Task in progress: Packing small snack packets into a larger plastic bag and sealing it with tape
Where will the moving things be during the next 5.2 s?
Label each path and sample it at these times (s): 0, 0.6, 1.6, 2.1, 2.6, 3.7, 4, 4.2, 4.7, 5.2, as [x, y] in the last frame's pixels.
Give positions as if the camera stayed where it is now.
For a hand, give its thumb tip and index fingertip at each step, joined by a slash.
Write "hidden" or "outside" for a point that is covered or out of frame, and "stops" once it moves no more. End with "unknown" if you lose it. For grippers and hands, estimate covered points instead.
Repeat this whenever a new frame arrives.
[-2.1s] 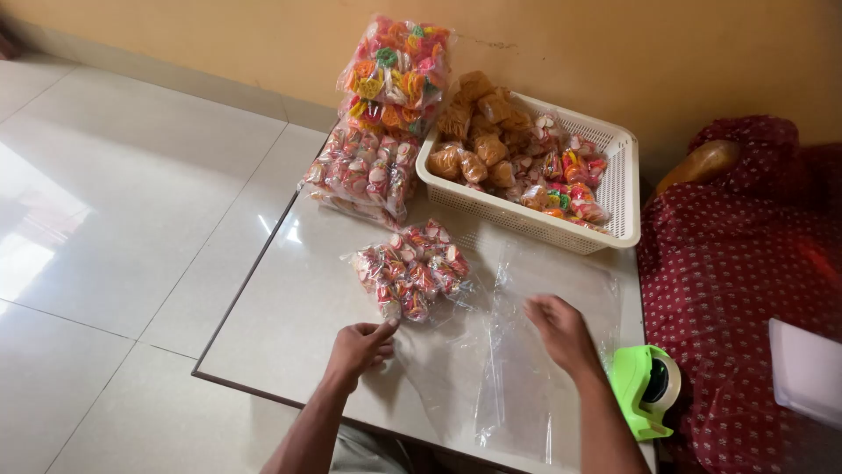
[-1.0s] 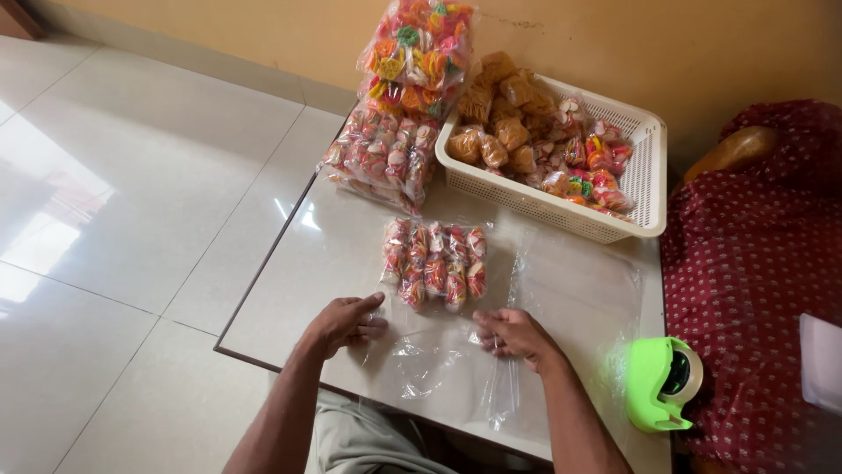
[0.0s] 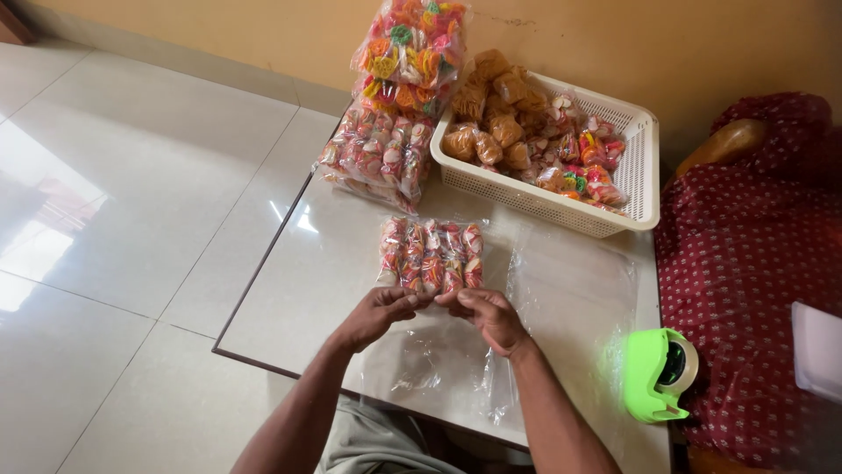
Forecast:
left hand: [421, 295]/[431, 295] [389, 332]/[394, 335] [356, 394]/[366, 392] [358, 369]/[370, 358] [353, 342]/[367, 339] [406, 306]/[406, 302] [406, 285]/[405, 293] [408, 280]/[407, 288] [398, 261]/[407, 257] [397, 238]/[402, 245]
right hand: [458, 291]/[440, 291] [476, 326]/[469, 320] [458, 428]/[472, 402] [491, 341]/[482, 297] [474, 337]/[477, 337] [495, 287]/[509, 271] [497, 318]/[520, 283] [468, 329]/[490, 287] [474, 273]/[467, 282] [491, 253]/[479, 261]

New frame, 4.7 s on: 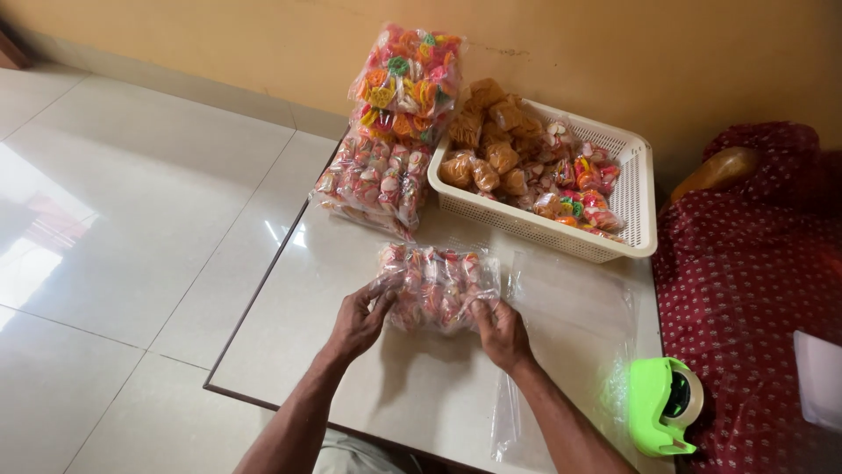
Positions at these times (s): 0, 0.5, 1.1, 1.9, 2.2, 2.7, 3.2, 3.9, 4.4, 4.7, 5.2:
clear plastic bag of red and white snack packets: [435, 287] [440, 283] [441, 285] [444, 280] [445, 280] [446, 294] [446, 309] stops
left hand: [397, 292]/[406, 287] [396, 267]/[400, 274] [393, 259]/[396, 266] [405, 239]/[411, 246] [412, 233]/[409, 245] [399, 246]/[405, 263] [397, 264]/[403, 277] [396, 264]/[395, 282] [396, 264]/[394, 282] [395, 264]/[394, 283] [441, 279]/[440, 271]
right hand: [474, 303]/[467, 311] [491, 282]/[479, 289] [497, 275]/[490, 275] [490, 256]/[486, 261] [488, 253]/[481, 265] [490, 261]/[490, 280] [488, 275]/[492, 296] stops

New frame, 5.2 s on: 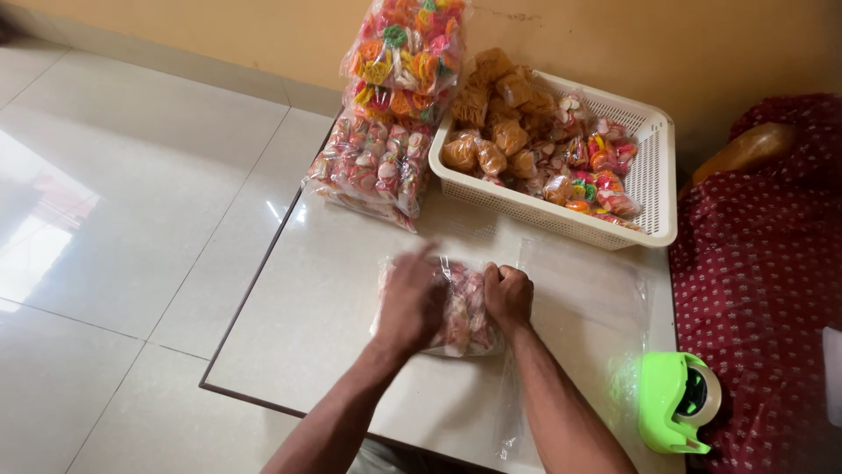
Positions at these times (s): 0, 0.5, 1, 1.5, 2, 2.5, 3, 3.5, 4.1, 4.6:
clear plastic bag of red and white snack packets: [449, 307] [441, 302] [444, 304] [440, 302] [437, 303] [435, 305] [430, 316] [431, 324] stops
left hand: [442, 279]/[441, 270] [471, 320]/[474, 278] [448, 294]/[455, 266] [444, 295]/[453, 261] [441, 288]/[450, 256] [403, 291]/[365, 270] [390, 373]/[389, 372] [367, 459]/[379, 450] [365, 451]/[368, 455] [362, 425]/[358, 441]
right hand: [491, 267]/[496, 291] [488, 265]/[494, 289] [488, 264]/[492, 287] [464, 289]/[456, 268] [437, 311]/[446, 279] [480, 299]/[507, 282] [507, 391]/[508, 360] [488, 454]/[477, 445] [490, 453]/[487, 446] [491, 442]/[503, 453]

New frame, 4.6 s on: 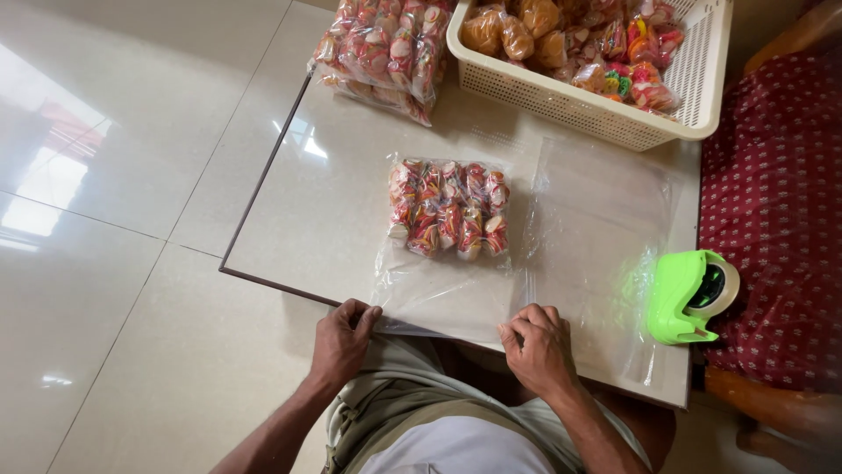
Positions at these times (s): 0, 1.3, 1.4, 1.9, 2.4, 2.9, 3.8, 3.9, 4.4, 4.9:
left hand: [378, 308]/[374, 324] [365, 311]/[372, 310] [362, 323]/[380, 324] [376, 329]/[381, 322] [372, 325]/[377, 327] [374, 306]/[378, 317] [384, 286]/[372, 294] [385, 287]/[375, 292] [391, 310]/[404, 294] [406, 347]/[404, 303]
right hand: [502, 330]/[513, 340] [490, 350]/[492, 328] [483, 356]/[494, 329] [477, 353]/[493, 326] [500, 337]/[497, 331] [516, 315]/[505, 324] [505, 300]/[510, 306] [503, 301]/[508, 307] [504, 300]/[509, 303] [514, 293]/[512, 293]

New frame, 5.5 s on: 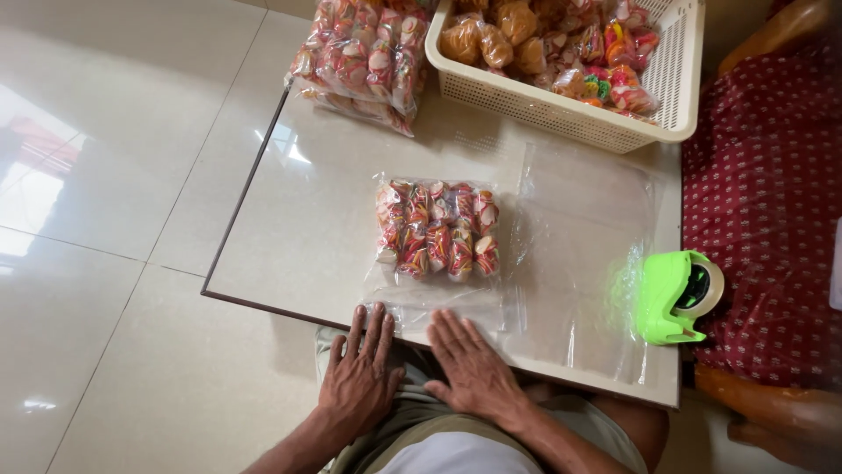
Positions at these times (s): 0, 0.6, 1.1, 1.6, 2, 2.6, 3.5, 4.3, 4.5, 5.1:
clear plastic bag of red and white snack packets: [438, 237] [437, 238] [438, 236] [437, 239] [434, 243] [434, 263] [459, 265] [466, 277] [466, 272] [462, 269]
left hand: [400, 371]/[389, 316] [364, 337]/[384, 315] [376, 332]/[370, 328] [375, 318]/[383, 311] [371, 314]/[380, 312] [354, 219]/[365, 239] [487, 231]/[490, 224] [501, 256]/[512, 256] [500, 246]/[506, 252] [477, 243]/[496, 217]
right hand: [422, 385]/[427, 324] [489, 330]/[484, 316] [492, 319]/[489, 316] [509, 321]/[505, 315] [511, 326]/[504, 319] [556, 247]/[547, 252] [552, 214]/[541, 212] [491, 218]/[502, 184] [511, 216]/[509, 213] [492, 237]/[481, 234]

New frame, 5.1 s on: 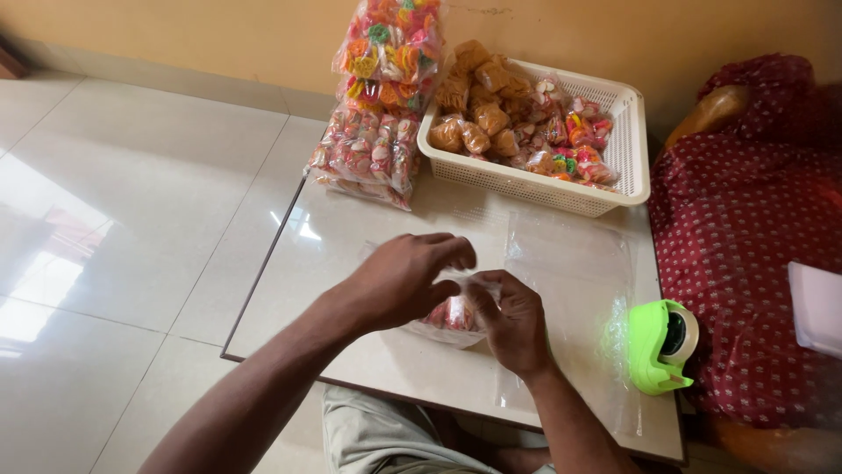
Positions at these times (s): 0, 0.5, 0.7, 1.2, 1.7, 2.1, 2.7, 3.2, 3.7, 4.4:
clear plastic bag of red and white snack packets: [447, 313] [419, 314] [416, 321] [421, 328] [427, 333] [430, 333] [428, 327] [427, 323] [430, 331] [420, 349]
left hand: [457, 289]/[470, 267] [386, 273]/[394, 266] [389, 269]/[397, 265] [400, 275]/[405, 273] [415, 321]/[417, 295] [413, 302]/[416, 298] [401, 293]/[406, 294] [401, 285]/[405, 281] [411, 302]/[413, 318] [413, 388]/[418, 413]
right hand: [471, 286]/[463, 284] [475, 291]/[470, 297] [468, 304]/[467, 306] [459, 322]/[457, 324] [454, 321]/[451, 322] [450, 319]/[448, 321] [439, 298]/[435, 301] [440, 294]/[440, 290] [447, 307]/[445, 300] [449, 395]/[445, 395]

